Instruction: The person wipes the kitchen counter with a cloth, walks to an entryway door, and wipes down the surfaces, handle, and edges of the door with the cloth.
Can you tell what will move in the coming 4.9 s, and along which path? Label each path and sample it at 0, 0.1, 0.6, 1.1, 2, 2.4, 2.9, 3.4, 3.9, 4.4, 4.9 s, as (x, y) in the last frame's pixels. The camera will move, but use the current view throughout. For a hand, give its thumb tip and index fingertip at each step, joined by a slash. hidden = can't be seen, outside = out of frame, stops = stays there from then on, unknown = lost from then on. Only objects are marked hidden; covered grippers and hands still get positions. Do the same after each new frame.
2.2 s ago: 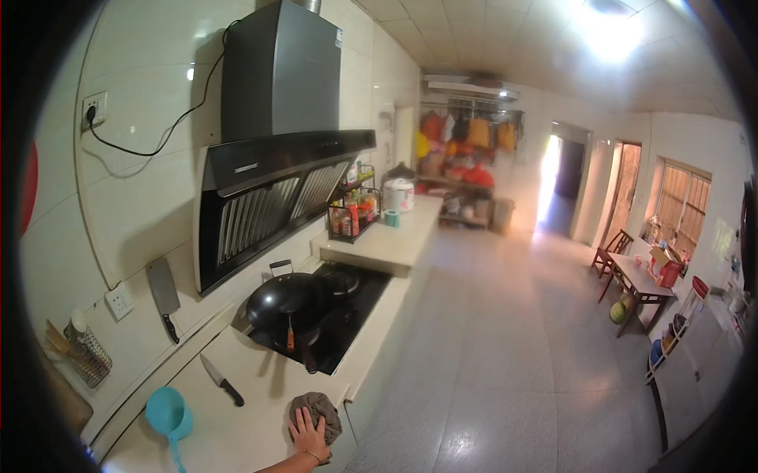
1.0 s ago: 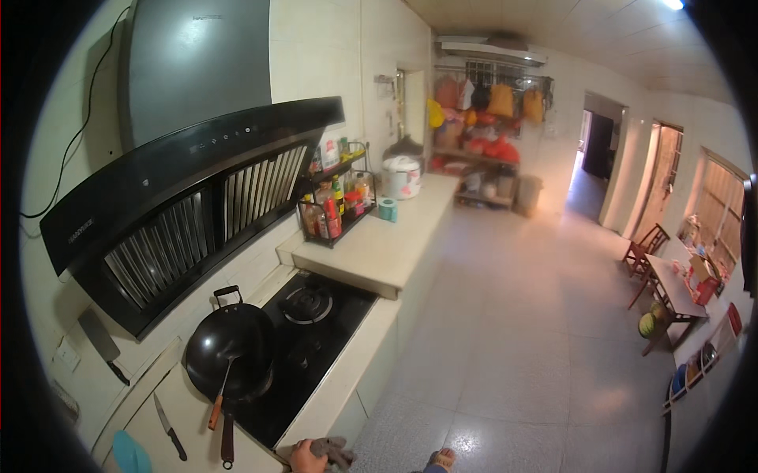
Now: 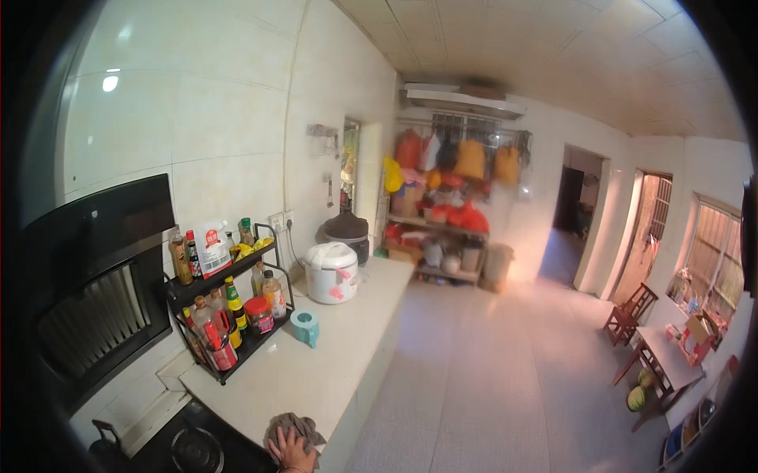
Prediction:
gray-brown cloth: (293, 434) (305, 426) (359, 357) (378, 320) (401, 276) (401, 274) (401, 273) (408, 263) (396, 257) (383, 252) (383, 254)
left hand: (314, 452)/(304, 439) (327, 444)/(320, 434) (378, 371)/(375, 355) (393, 331)/(390, 319) (412, 282)/(409, 275) unknown
right hand: outside outside (457, 464)/(455, 465) (460, 408)/(458, 409) (472, 354)/(470, 356) (479, 341)/(478, 343) (470, 328)/(469, 330) (460, 308)/(460, 310) (460, 303)/(459, 307) (455, 306)/(455, 309) (452, 306)/(450, 308)

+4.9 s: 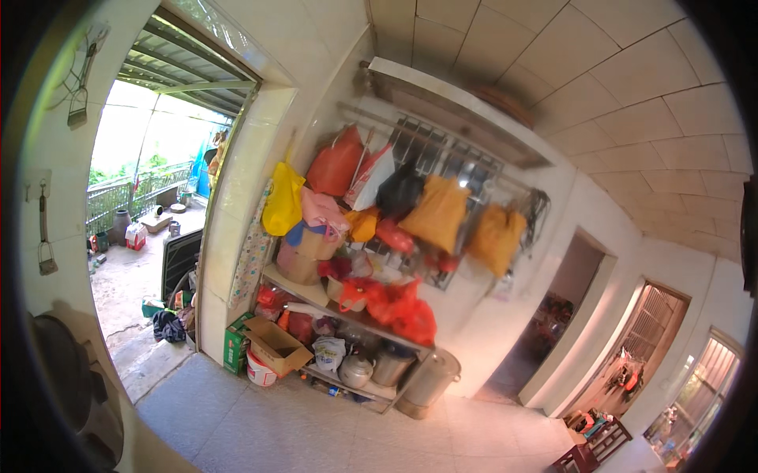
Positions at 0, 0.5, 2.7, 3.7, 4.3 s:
gray-brown cloth: (166, 445) (167, 446) outside (534, 443) (541, 405)
left hand: outside (187, 450)/(171, 442) (447, 460)/(453, 469) (533, 432)/(528, 440) (531, 402)/(531, 408)
right hand: outside outside outside (542, 441)/(536, 439) (546, 395)/(545, 394)

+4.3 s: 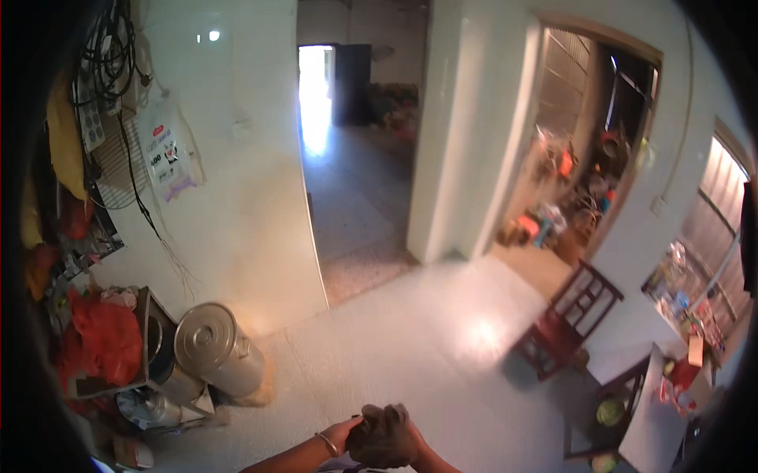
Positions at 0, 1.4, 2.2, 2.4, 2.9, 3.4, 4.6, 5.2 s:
gray-brown cloth: (381, 435) (381, 209) (356, 183) (358, 170) (349, 156) (347, 150) (334, 126) (330, 115)
left hand: (362, 417)/(372, 422) (240, 174)/(227, 173) (304, 236)/(296, 240) (321, 237)/(315, 243) (315, 214)/(314, 219) (320, 170)/(320, 174) (329, 119)/(332, 119) (327, 111)/(330, 111)
right hand: (371, 432)/(374, 420) (384, 200)/(376, 203) (355, 178)/(350, 183) (357, 166)/(352, 169) (355, 150)/(349, 154) (352, 147)/(346, 148) (342, 128)/(343, 131) (334, 118)/(332, 120)

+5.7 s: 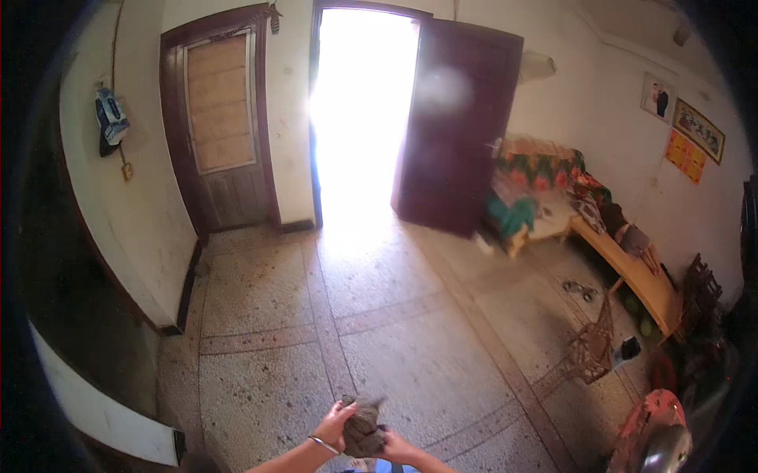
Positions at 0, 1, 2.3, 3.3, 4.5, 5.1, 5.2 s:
gray-brown cloth: (362, 428) (377, 239) (442, 96) (492, 73) (477, 125) (461, 150) (455, 153)
left hand: (353, 406)/(354, 401) (365, 245)/(367, 249) (372, 169)/(372, 172) (424, 110)/(419, 103) (422, 116)/(419, 108) (390, 160)/(388, 156) (386, 166)/(384, 164)
right hand: (364, 453)/(359, 438) (381, 221)/(378, 221) (448, 86)/(454, 87) (490, 66)/(495, 65) (473, 121)/(481, 124) (465, 143)/(472, 146) (460, 147)/(467, 150)

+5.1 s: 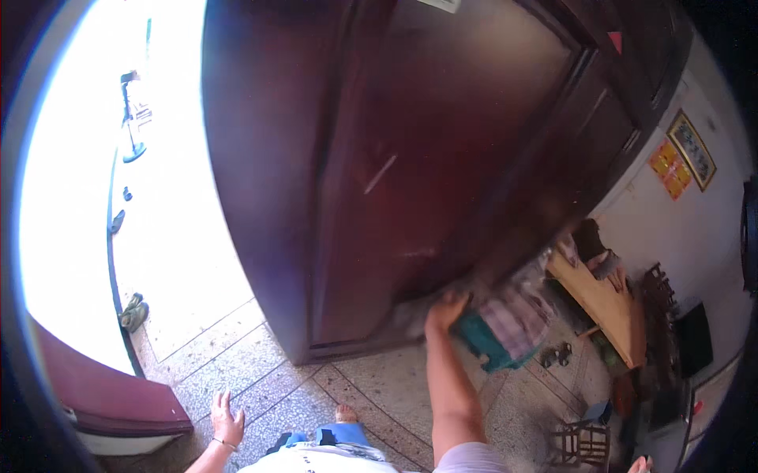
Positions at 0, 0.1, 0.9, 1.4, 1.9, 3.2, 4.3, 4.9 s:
gray-brown cloth: (436, 310) (417, 317) (335, 215) (205, 337) (201, 367) hidden (220, 270) (190, 274)
dark red paneled door: (468, 136) (468, 136) (468, 136) (468, 136) (468, 136) (552, 247) hidden hidden
left hand: (239, 414)/(224, 393) (237, 418)/(226, 402) (225, 471)/(221, 465) (187, 345)/(211, 353) (191, 346)/(209, 356) (251, 265)/(260, 278) (228, 263)/(226, 278) (198, 265)/(197, 281)
right hand: (451, 284)/(467, 284) (432, 296)/(448, 295) (303, 232)/(340, 216) (206, 354)/(209, 337) (401, 348)/(406, 344) (553, 402)/(544, 400) unknown

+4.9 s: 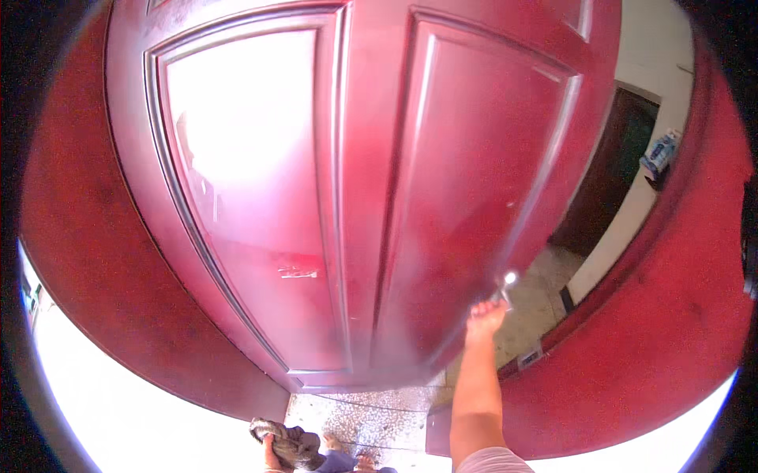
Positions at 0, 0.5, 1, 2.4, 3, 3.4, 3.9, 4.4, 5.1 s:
gray-brown cloth: (288, 443) (299, 449) (305, 440) (490, 274) (583, 14) (515, 228) (646, 44) (644, 220) hidden
dark red paneled door: (373, 166) (405, 122) (410, 113) (556, 117) (593, 154) (563, 100) (518, 65) (544, 58) (567, 36)
left hand: (272, 437)/(288, 434) (276, 442)/(295, 436) (273, 435)/(299, 430) (499, 285)/(508, 276) (615, 46)/(620, 33) (516, 249)/(525, 242) (644, 55)/(653, 28) (649, 248)/(669, 216) unknown
right hand: (505, 298)/(497, 304) (510, 283)/(503, 292) (514, 285)/(502, 294) (493, 288)/(488, 288) (493, 293)/(492, 303) (493, 290)/(490, 300) (490, 292)/(488, 302) (492, 289)/(492, 297) (500, 275)/(500, 284)

